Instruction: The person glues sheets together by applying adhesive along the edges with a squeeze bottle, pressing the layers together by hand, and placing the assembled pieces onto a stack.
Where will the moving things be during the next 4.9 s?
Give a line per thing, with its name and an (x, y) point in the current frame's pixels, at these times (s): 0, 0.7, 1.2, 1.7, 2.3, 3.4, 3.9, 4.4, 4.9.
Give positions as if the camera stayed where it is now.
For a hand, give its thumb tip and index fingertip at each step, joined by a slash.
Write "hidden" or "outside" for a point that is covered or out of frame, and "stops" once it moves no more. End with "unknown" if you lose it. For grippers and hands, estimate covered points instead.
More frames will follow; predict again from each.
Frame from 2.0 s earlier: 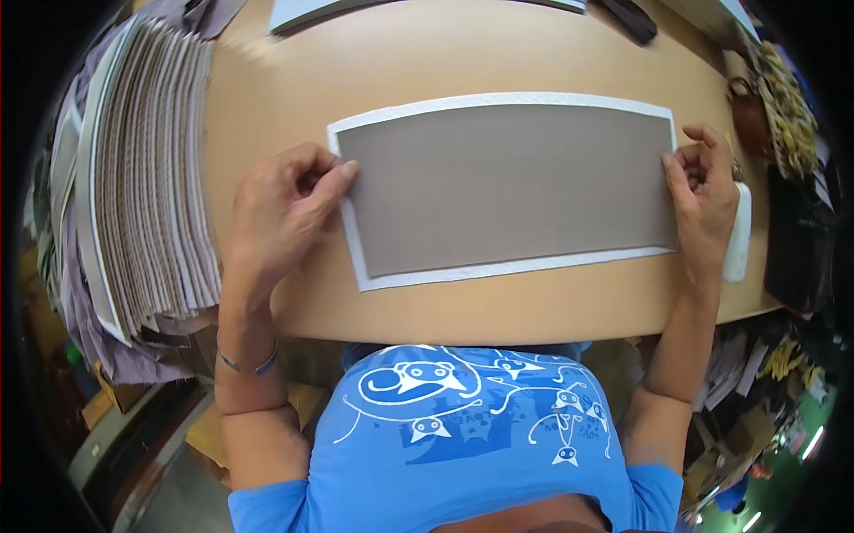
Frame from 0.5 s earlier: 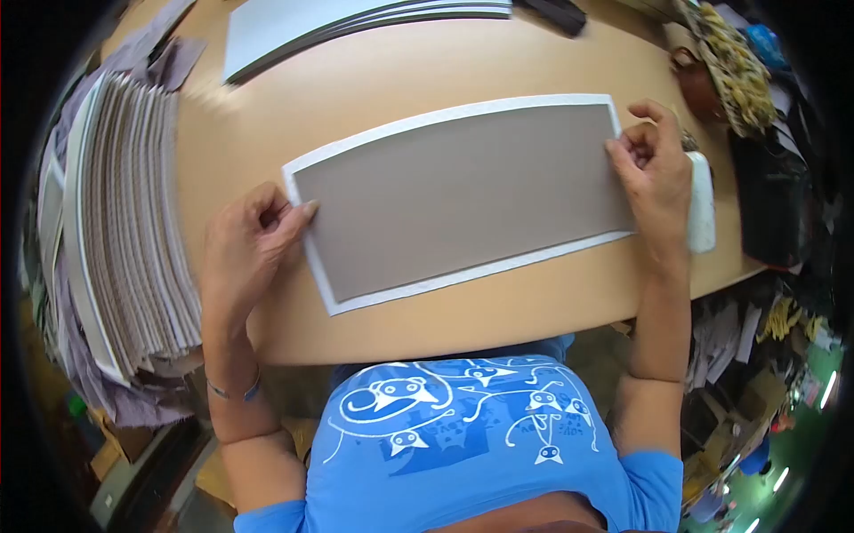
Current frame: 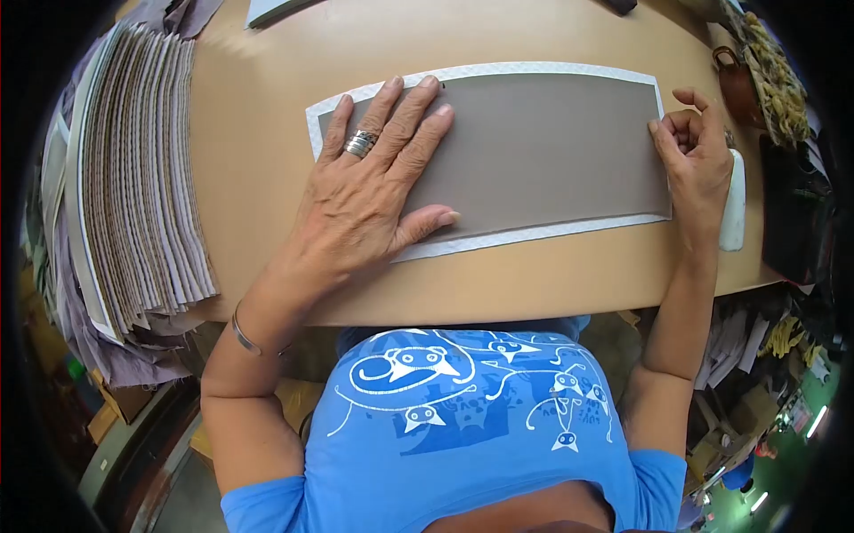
grey panel with white backing: (500, 155) (504, 148) (495, 150) (495, 147) (491, 150) (95, 171) (77, 182) stops
right hand: (655, 124)/(673, 94) (539, 175)/(572, 84) (584, 146)/(625, 73) (525, 173)/(546, 73) (597, 146)/(632, 74) (617, 161)/(639, 86) (619, 183)/(664, 105) (567, 141)/(583, 58) (694, 190)/(695, 138)

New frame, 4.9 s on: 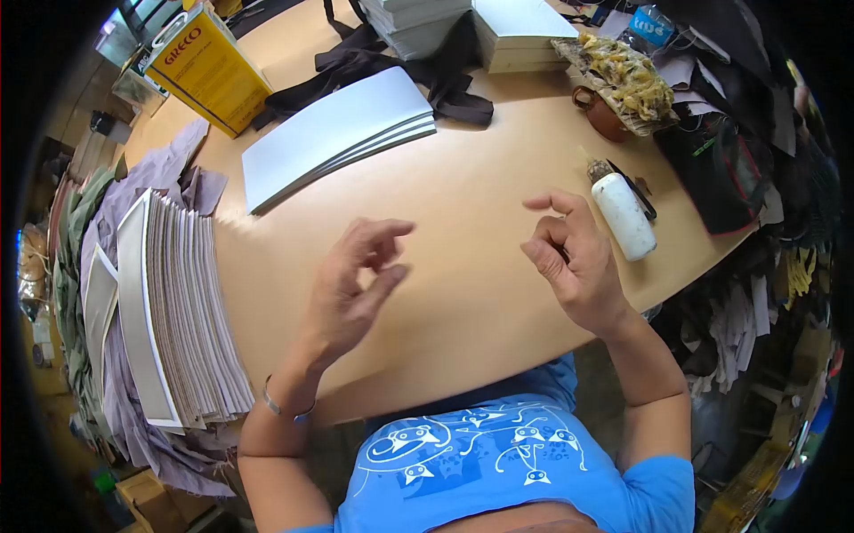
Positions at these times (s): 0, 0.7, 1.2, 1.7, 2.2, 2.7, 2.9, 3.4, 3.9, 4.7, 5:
left hand: (403, 264)/(408, 230) (421, 249)/(418, 240) (398, 246)/(400, 248) (397, 231)/(395, 238) (382, 216)/(380, 242) (399, 230)/(392, 254) (407, 225)/(400, 253) (410, 265)/(387, 279) (343, 355)/(325, 355) (363, 291)/(384, 257) (357, 293)/(375, 267)
right hand: (529, 242)/(521, 206) (468, 245)/(447, 195) (448, 264)/(435, 194) (454, 266)/(441, 193) (470, 242)/(463, 175) (472, 248)/(461, 180) (471, 246)/(461, 180) (465, 246)/(456, 185) (454, 261)/(439, 206) (471, 211)/(447, 171) (533, 33)/(518, 6)

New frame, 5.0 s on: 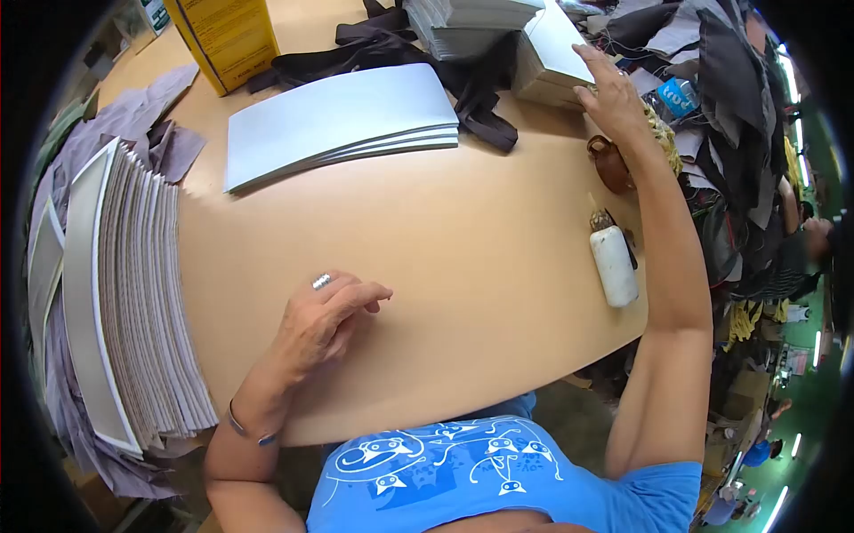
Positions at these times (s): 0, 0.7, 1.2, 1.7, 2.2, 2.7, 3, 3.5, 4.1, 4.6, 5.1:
white textured sheet: (558, 43) (562, 40) (608, 18) (404, 283) (421, 284) (426, 276) (427, 273) (423, 276) (423, 278) (422, 280) (410, 278)
left hand: (353, 311)/(386, 288) (369, 303)/(374, 291) (365, 305)/(374, 290) (350, 344)/(356, 254) (328, 303)/(355, 276) (328, 304)/(355, 279) (329, 306)/(356, 279) (326, 312)/(356, 283) (323, 311)/(354, 282) (324, 309)/(352, 280) (320, 283)/(336, 262)
right hand: (579, 77)/(576, 47) (581, 52)/(584, 48) (647, 5)/(651, 1) (393, 302)/(371, 256) (442, 270)/(442, 226) (519, 126)/(532, 109) (511, 129)/(527, 105) (515, 121)/(531, 100) (513, 123)/(526, 102) (514, 123)/(528, 101) (513, 117)/(526, 95)

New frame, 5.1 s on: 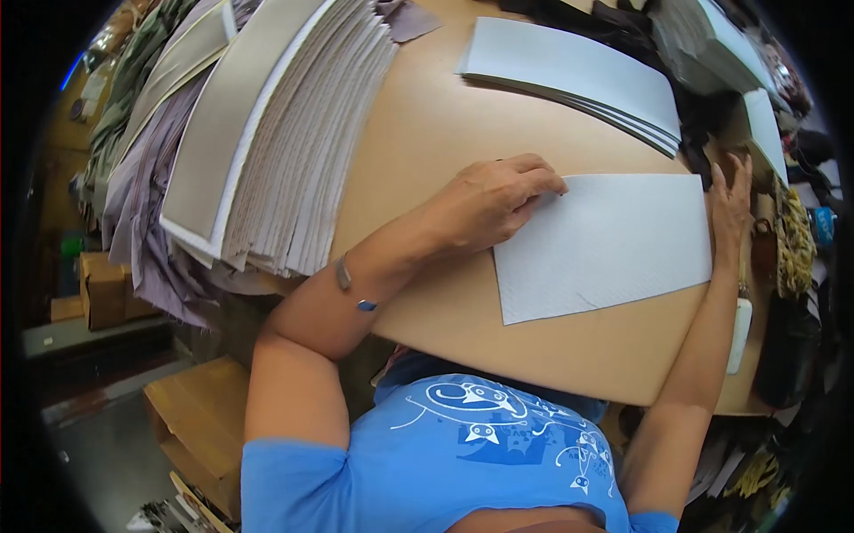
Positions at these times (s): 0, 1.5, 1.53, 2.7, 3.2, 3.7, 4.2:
white textured sheet: (607, 244) (605, 264) (605, 264) (610, 257) (679, 317) stops
pale blue sheet: (580, 73) (593, 80) (594, 81) (603, 56) (619, 57) outside (639, 216)
left hand: (531, 200)/(559, 190) (556, 85)/(571, 76) (556, 85)/(571, 77) (579, 66)/(590, 61) (583, 92)/(613, 67) (514, 1)/outside (605, 298)/(654, 276)
right hand: (717, 164)/(731, 152) (712, 279)/(727, 254) (711, 285)/(724, 260) (682, 304)/(697, 283) (688, 258)/(698, 241) (628, 136)/(651, 105) (741, 227)/(706, 205)

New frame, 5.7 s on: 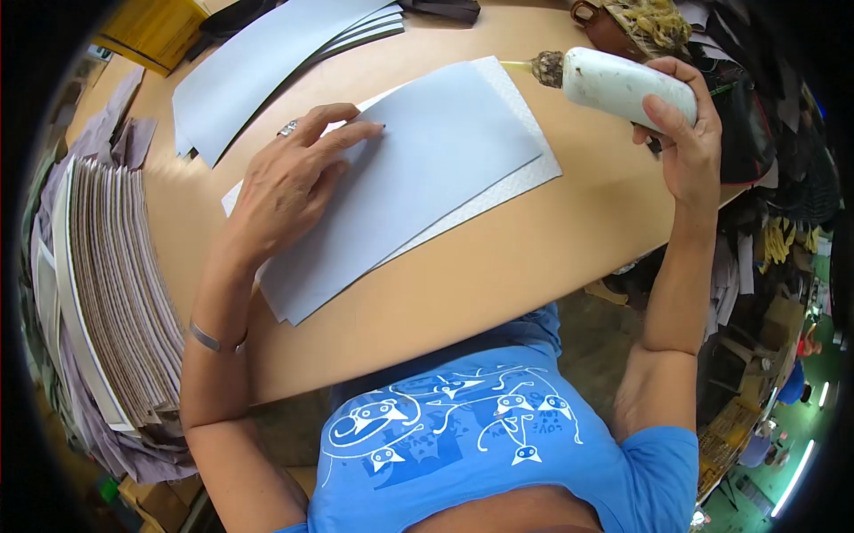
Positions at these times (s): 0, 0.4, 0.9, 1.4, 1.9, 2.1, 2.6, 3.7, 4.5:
pale blue sheet: (394, 180) (397, 183) (398, 183) (399, 183) (402, 184) (405, 183) (405, 187) (397, 190) (379, 199)
white glue squeeze bottle: (622, 87) (592, 69) (573, 66) (570, 67) (602, 109) (615, 131) (637, 185) (570, 249) (523, 275)
right hand: (653, 99)/(649, 65) (609, 81)/(615, 44) (590, 82)/(591, 38) (590, 84)/(589, 41) (621, 130)/(623, 83) (636, 153)/(639, 107) (653, 210)/(668, 165) (583, 277)/(610, 234) (541, 303)/(560, 267)

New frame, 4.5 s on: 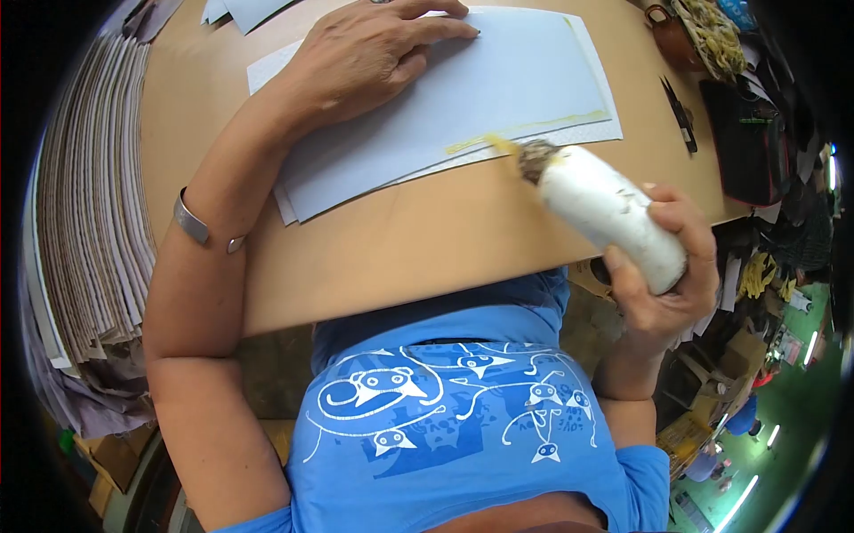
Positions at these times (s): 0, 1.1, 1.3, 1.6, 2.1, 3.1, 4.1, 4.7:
pale blue sheet: (447, 104) (435, 108) (435, 108) (435, 107) (446, 104) (456, 95) (428, 90) (398, 100)
white glue squeeze bottle: (607, 213) (427, 262) (400, 268) (432, 266) (644, 205) (635, 75) (626, 68) (534, 59)
left hand: (414, 55)/(462, 30) (416, 53)/(457, 28) (415, 56)/(456, 29) (412, 57)/(456, 28) (419, 52)/(458, 30) (396, 58)/(459, 32) (276, 142)/(259, 136) (281, 156)/(258, 147)
right hand: (615, 247)/(655, 209) (459, 293)/(463, 256) (429, 299)/(427, 273) (468, 292)/(465, 259) (647, 234)/(687, 202) (645, 90)/(670, 70) (632, 82)/(658, 58) (546, 82)/(578, 36)

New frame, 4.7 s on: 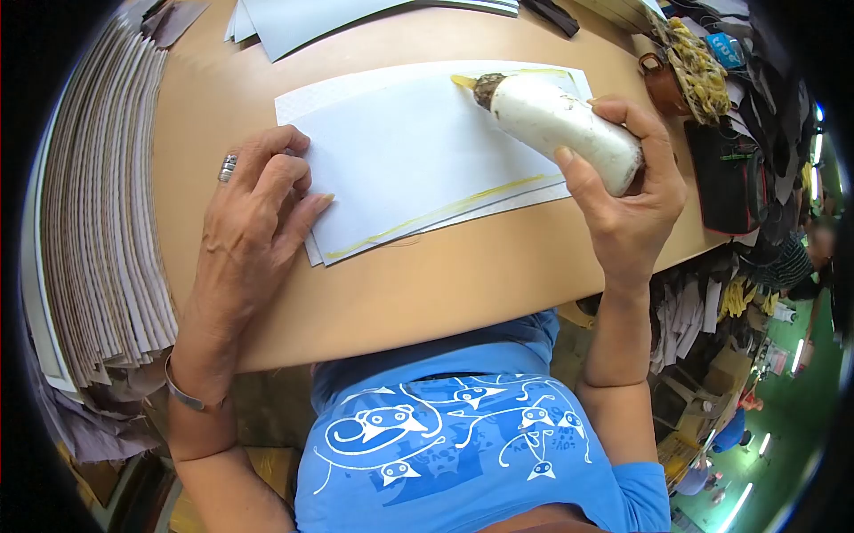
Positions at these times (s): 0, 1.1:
white glue squeeze bottle: (560, 129) (377, 154)
right hand: (568, 150)/(600, 112) (390, 174)/(388, 104)

